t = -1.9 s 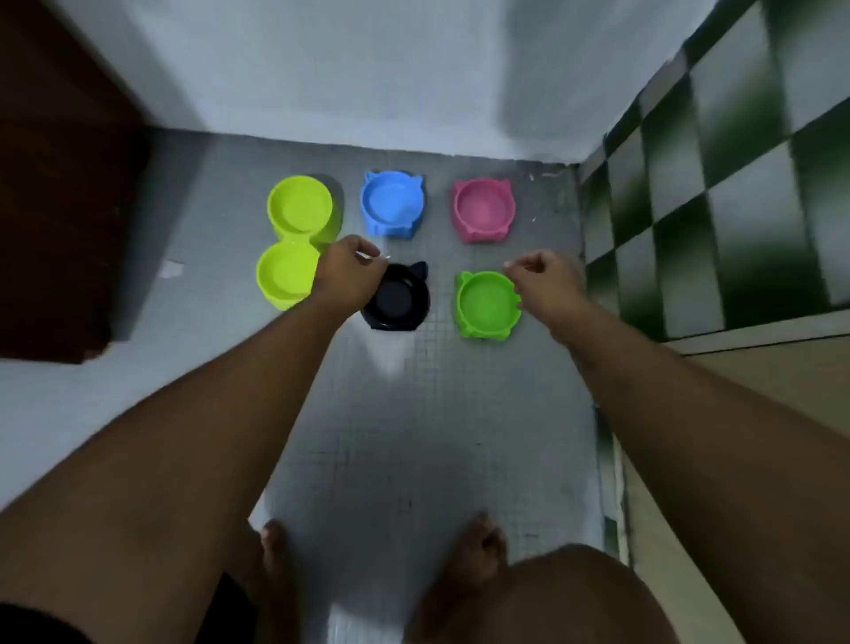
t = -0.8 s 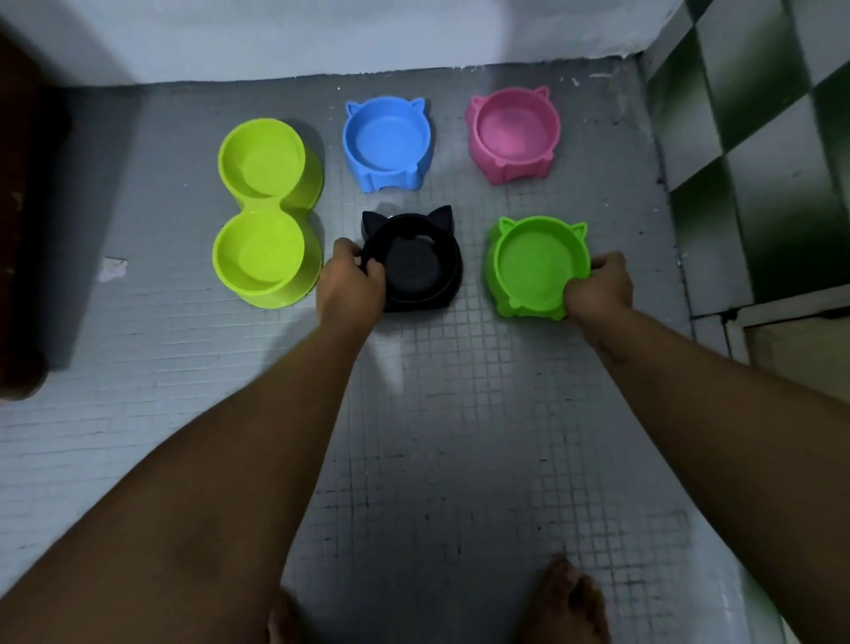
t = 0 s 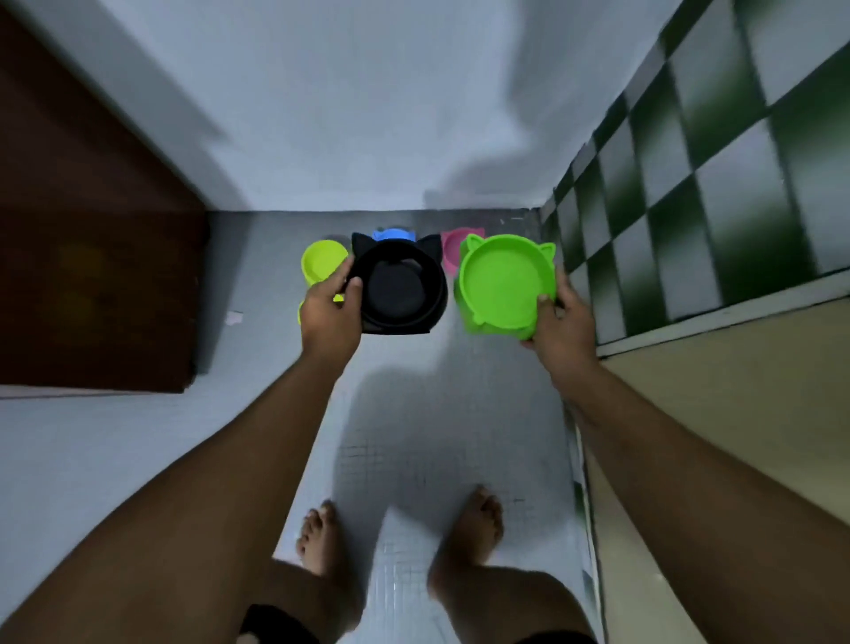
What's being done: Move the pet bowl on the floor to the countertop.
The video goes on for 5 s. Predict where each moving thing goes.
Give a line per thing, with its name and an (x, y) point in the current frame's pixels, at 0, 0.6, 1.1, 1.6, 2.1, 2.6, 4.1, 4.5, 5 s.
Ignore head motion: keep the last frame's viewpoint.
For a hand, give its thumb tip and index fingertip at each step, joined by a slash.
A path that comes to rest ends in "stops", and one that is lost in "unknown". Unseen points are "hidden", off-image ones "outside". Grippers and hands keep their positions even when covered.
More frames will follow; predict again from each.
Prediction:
black cat-ear pet bowl: (397, 284) (344, 317) hidden hidden hidden hidden hidden hidden hidden
green cat-ear pet bowl: (505, 283) (755, 357) hidden hidden hidden hidden hidden hidden hidden
left hand: (354, 281)/(351, 260) (162, 247)/(188, 133) unknown
right hand: (541, 293)/(558, 262) outside unknown

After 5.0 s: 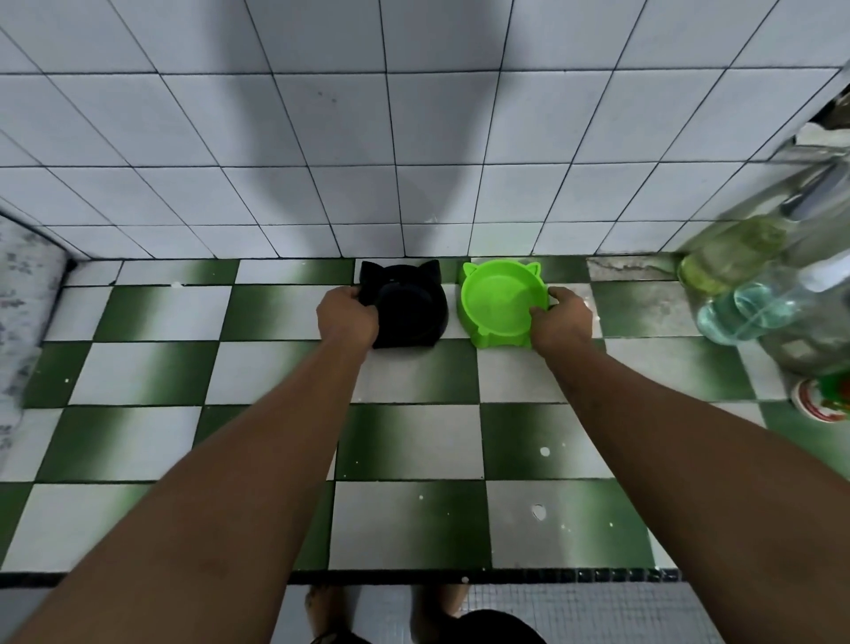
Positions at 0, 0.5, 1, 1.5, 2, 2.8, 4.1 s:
left hand: (368, 310)/(363, 292) (367, 294)/(346, 280) (302, 322)/(289, 304) outside outside outside outside
right hand: (536, 310)/(549, 291) (533, 296)/(548, 284) (394, 320)/(409, 295) outside outside outside outside

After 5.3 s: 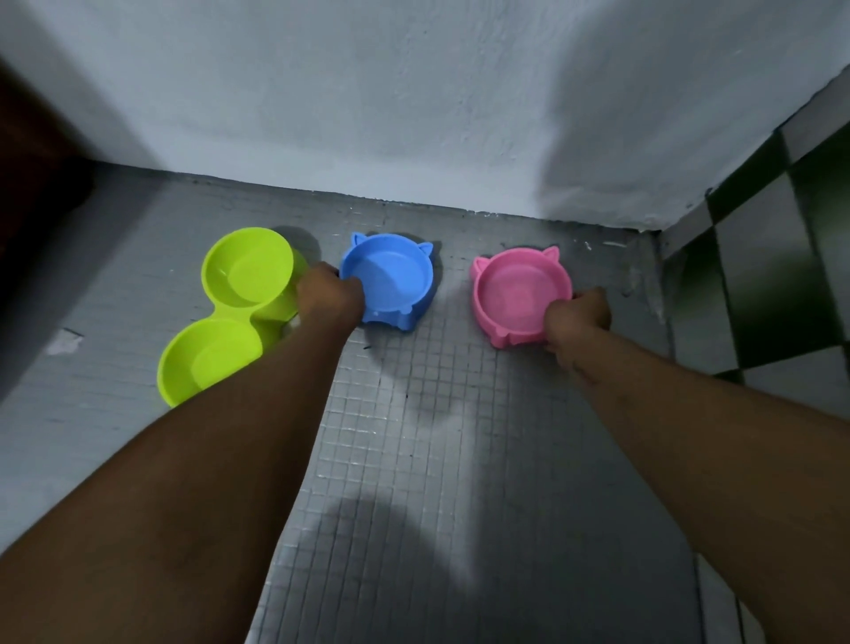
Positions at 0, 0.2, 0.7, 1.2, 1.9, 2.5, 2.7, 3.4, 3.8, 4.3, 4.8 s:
blue cat-ear pet bowl: (388, 279) (393, 280) (338, 219) hidden hidden hidden hidden hidden hidden hidden hidden
pink cat-ear pet bowl: (521, 295) (527, 286) (604, 225) hidden hidden hidden hidden hidden hidden hidden hidden
left hand: (352, 282)/(344, 283) (358, 281)/(345, 265) (252, 245)/(229, 186) unknown
right hand: (561, 310)/(567, 302) (565, 308)/(570, 279) (706, 256)/(735, 198) unknown

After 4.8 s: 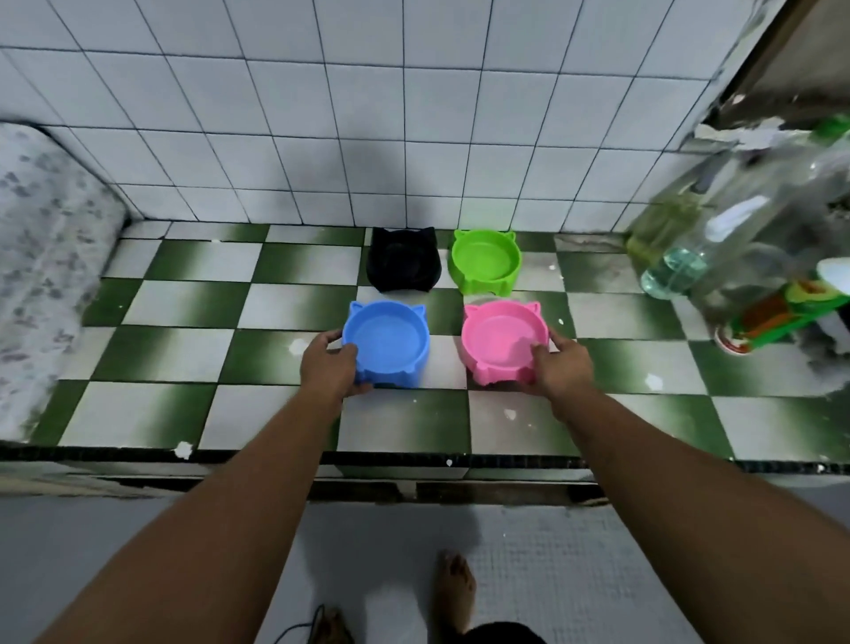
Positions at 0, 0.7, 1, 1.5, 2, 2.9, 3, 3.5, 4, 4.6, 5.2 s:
left hand: (352, 351)/(345, 336) (370, 345)/(349, 329) (372, 350)/(353, 333) (373, 347)/(349, 333) (300, 326)/(275, 309) outside outside outside outside outside outside
right hand: (532, 347)/(547, 330) (532, 353)/(538, 336) (528, 355)/(540, 336) (526, 346)/(541, 339) (425, 307)/(436, 279) outside outside outside outside outside outside

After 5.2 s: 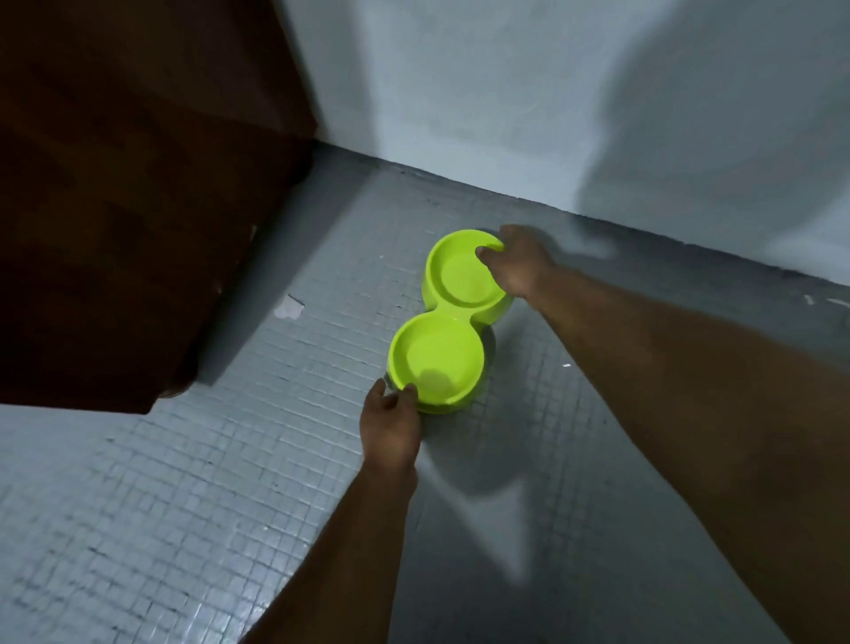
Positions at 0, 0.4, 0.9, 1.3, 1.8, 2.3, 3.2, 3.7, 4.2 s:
lime double pet bowl: (452, 316) (453, 316) (530, 227) hidden hidden hidden hidden hidden hidden
left hand: (414, 384)/(388, 375) (391, 370)/(395, 353) (262, 256)/(279, 235) unknown
right hand: (475, 249)/(493, 238) (494, 236)/(495, 234) (813, 110)/(770, 136) unknown

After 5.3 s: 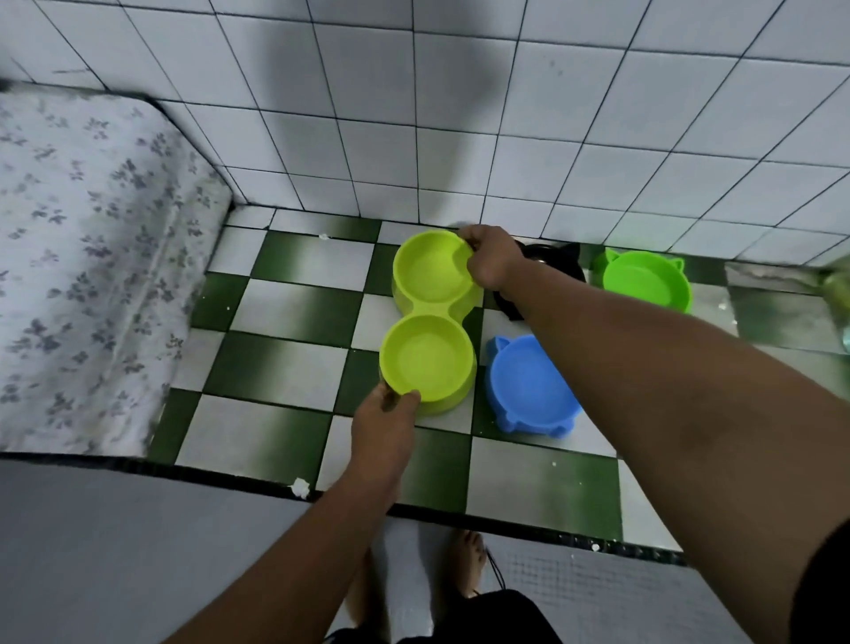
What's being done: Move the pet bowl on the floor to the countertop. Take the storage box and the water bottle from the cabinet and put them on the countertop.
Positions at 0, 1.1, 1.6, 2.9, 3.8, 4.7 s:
blue storage box with handle: (337, 467) (337, 467) (337, 467) (337, 467) (346, 446) (303, 556)
left hand: (419, 389)/(414, 385) (394, 364)/(368, 326) (370, 435)/(362, 400) (299, 510)/(307, 512) (307, 434)/(310, 426) (249, 564)/(249, 547)
right hand: (476, 267)/(457, 246) (471, 301)/(479, 268) (462, 428)/(473, 394) (361, 530)/(364, 524) (380, 457)/(384, 447) (368, 561)/(361, 558)

